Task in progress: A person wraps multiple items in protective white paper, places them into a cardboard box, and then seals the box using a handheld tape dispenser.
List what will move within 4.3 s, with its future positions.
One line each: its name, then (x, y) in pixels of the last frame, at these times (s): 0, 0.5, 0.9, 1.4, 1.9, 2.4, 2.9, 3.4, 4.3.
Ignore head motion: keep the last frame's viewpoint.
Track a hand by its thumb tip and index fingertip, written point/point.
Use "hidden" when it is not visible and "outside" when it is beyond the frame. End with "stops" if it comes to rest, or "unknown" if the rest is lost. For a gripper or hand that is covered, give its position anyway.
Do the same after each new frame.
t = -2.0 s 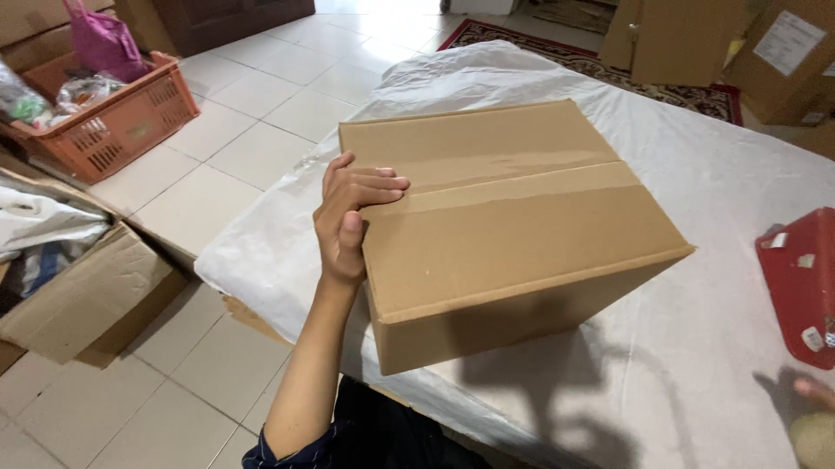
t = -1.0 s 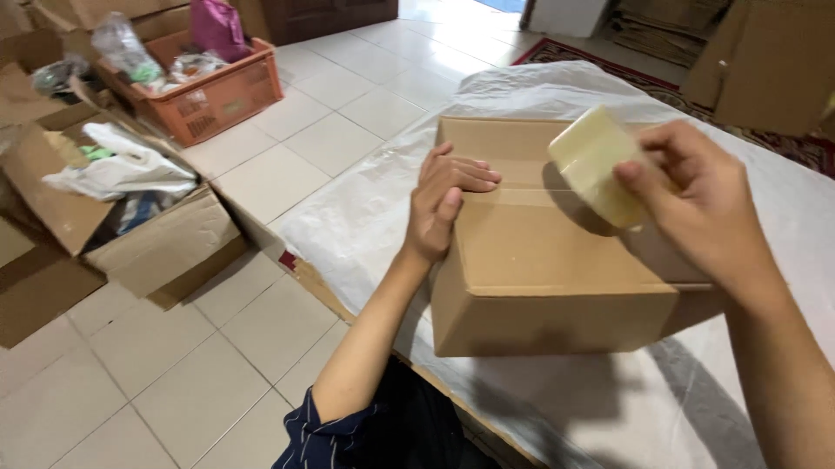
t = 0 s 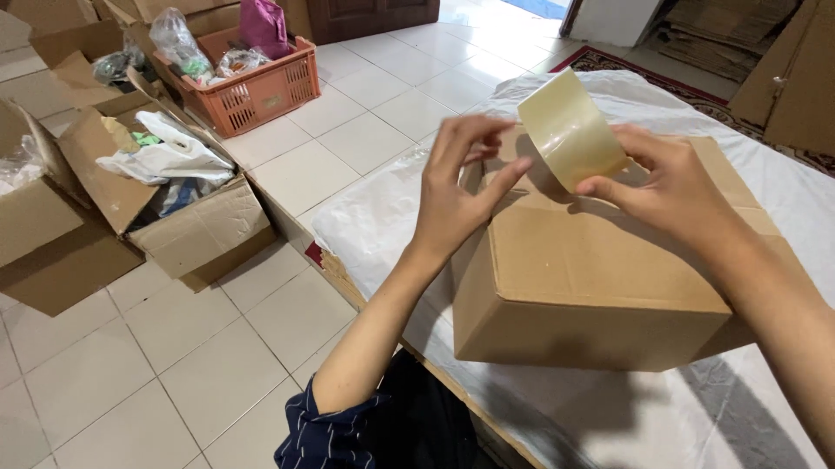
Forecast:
roll of clear packing tape: (571, 133) (571, 134) (572, 131) (574, 130) (576, 132) (574, 135) (574, 131) (618, 139) (627, 111)
left hand: (527, 165)/(511, 126) (547, 146)/(542, 128) (553, 160)/(540, 134) (560, 160)/(547, 128) (569, 156)/(552, 149) (571, 130)/(578, 122) (540, 120)/(541, 113) (581, 169)/(590, 100) (592, 118)/(601, 95)
right hand: (579, 192)/(579, 145) (567, 202)/(576, 164) (559, 201)/(614, 193) (568, 190)/(592, 189) (578, 201)/(581, 173) (566, 207)/(604, 195) (568, 194)/(586, 163) (699, 152)/(729, 107) (586, 185)/(661, 153)

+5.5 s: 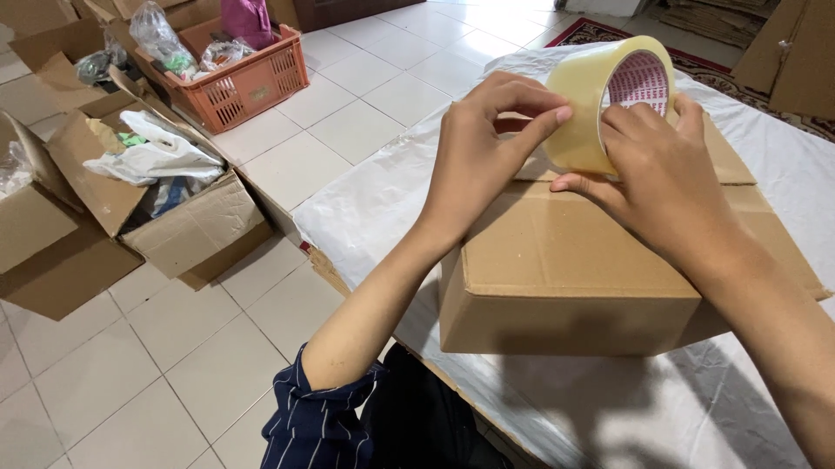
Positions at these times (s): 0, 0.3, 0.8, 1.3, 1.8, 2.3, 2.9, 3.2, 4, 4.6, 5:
roll of clear packing tape: (609, 106) (610, 106) (592, 101) (578, 115) (597, 124) (597, 112) (535, 132) (534, 129) (537, 129) (578, 127) (586, 129)
left hand: (565, 112)/(570, 107) (562, 102)/(559, 107) (541, 93)/(548, 96) (537, 92)/(529, 96) (561, 46)/(540, 61) (482, 28)/(468, 43) (400, 138)/(396, 139) (404, 163)/(389, 169) (339, 127)/(335, 136) (407, 181)/(399, 187) (417, 187)/(409, 193)
right hand: (549, 186)/(602, 141) (551, 184)/(600, 141) (554, 171)/(591, 138) (576, 209)/(603, 135) (585, 161)/(641, 122) (619, 146)/(686, 62) (584, 140)/(530, 75) (576, 147)/(549, 68) (552, 158)/(555, 60) (628, 118)/(557, 73) (636, 122)/(564, 75)

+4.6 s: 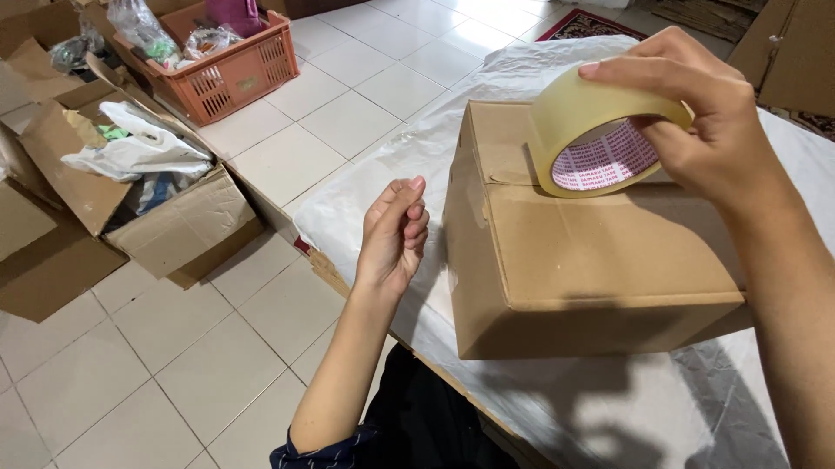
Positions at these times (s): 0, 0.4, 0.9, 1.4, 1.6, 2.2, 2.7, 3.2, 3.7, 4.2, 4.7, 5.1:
roll of clear packing tape: (608, 130) (616, 133) (611, 137) (614, 137) (617, 136) (626, 134) (622, 148) (622, 147) (621, 150) (620, 146) (627, 151) (632, 150)
left hand: (419, 183)/(410, 190) (429, 189)/(420, 195) (419, 189)/(411, 197) (443, 201)/(433, 220) (444, 204)/(441, 204) (407, 144)/(389, 156) (418, 186)/(408, 190) (425, 193)/(415, 198) (456, 211)/(448, 214) (462, 218)/(442, 211) (457, 282)/(454, 227) (490, 259)/(539, 187)
right hand: (661, 122)/(589, 72) (671, 126)/(596, 75) (669, 134)/(590, 80) (671, 139)/(588, 85) (670, 138)/(587, 86) (655, 122)/(618, 69) (681, 141)/(606, 87) (681, 145)/(605, 87) (679, 150)/(600, 92) (681, 148)/(601, 89) (689, 149)/(610, 87) (686, 146)/(611, 88)

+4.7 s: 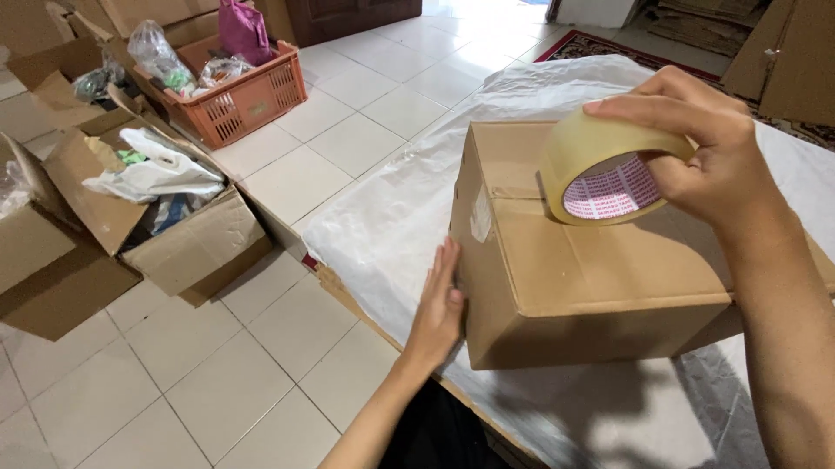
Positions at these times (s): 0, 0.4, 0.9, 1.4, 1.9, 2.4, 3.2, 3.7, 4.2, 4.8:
brown cardboard box: (624, 245) (624, 245) (636, 250) (638, 277) (641, 279) (638, 280) (638, 280) (638, 280) (646, 282) (635, 299)
roll of clear packing tape: (613, 165) (617, 165) (620, 163) (588, 186) (719, 210) (725, 212) (713, 216) (710, 219) (714, 212) (676, 212)
left hand: (457, 293)/(454, 241) (485, 269)/(531, 200) (586, 320)/(560, 279) (501, 314)/(497, 270) (506, 310)/(503, 266) (443, 260)/(481, 186) (478, 230)/(529, 208) (535, 237)/(565, 221) (601, 355)/(584, 215) (596, 329)/(571, 201)
right hand: (671, 163)/(593, 107) (668, 160)/(594, 108) (629, 187)/(619, 104) (606, 216)/(576, 148) (724, 221)/(661, 166) (717, 275)/(805, 171) (728, 247)/(759, 170) (725, 250)/(750, 173) (710, 266)/(786, 169) (692, 280)/(731, 157)

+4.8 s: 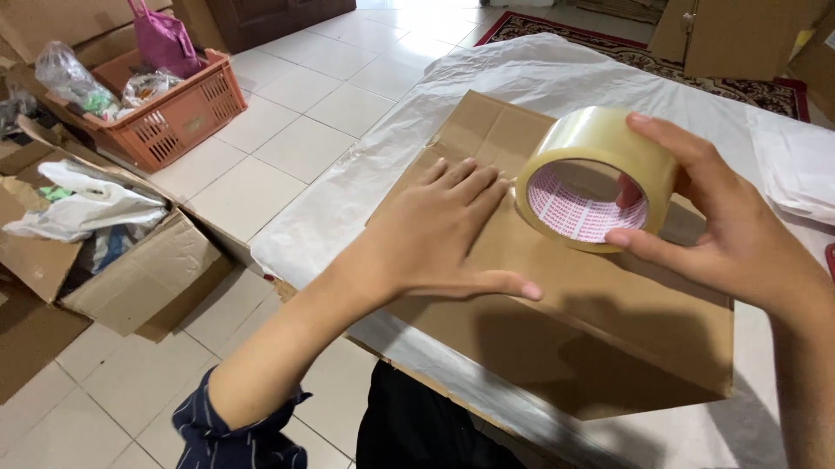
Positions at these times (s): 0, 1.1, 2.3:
brown cardboard box: (574, 267) (558, 279) (578, 281)
roll of clear packing tape: (595, 180) (591, 198) outside
left hand: (535, 303)/(503, 182) (493, 219)/(437, 107) (467, 140)/(447, 175)
right hand: (618, 243)/(635, 121) (587, 273)/(643, 153) outside

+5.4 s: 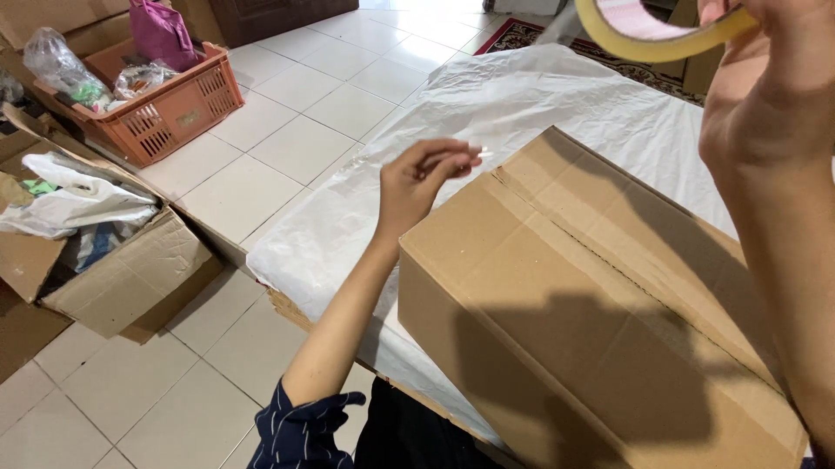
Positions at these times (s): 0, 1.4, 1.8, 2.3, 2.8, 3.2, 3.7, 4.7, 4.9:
roll of clear packing tape: (665, 18) (663, 54) (660, 53) (663, 52) (663, 54) (653, 57) (670, 63) (678, 63) (678, 63)
left hand: (462, 156)/(465, 147) (456, 200)/(458, 189) (454, 196)/(463, 184) (455, 207)/(459, 185) (457, 200)/(459, 178) (457, 200)/(458, 178) (453, 210)/(457, 189) (439, 226)/(454, 204) (432, 211)/(458, 189)
right hand: outside/(745, 15) outside/(785, 30) outside/(777, 25) outside/(773, 30) outside/(777, 33) outside/(767, 41) outside/(784, 46) stops

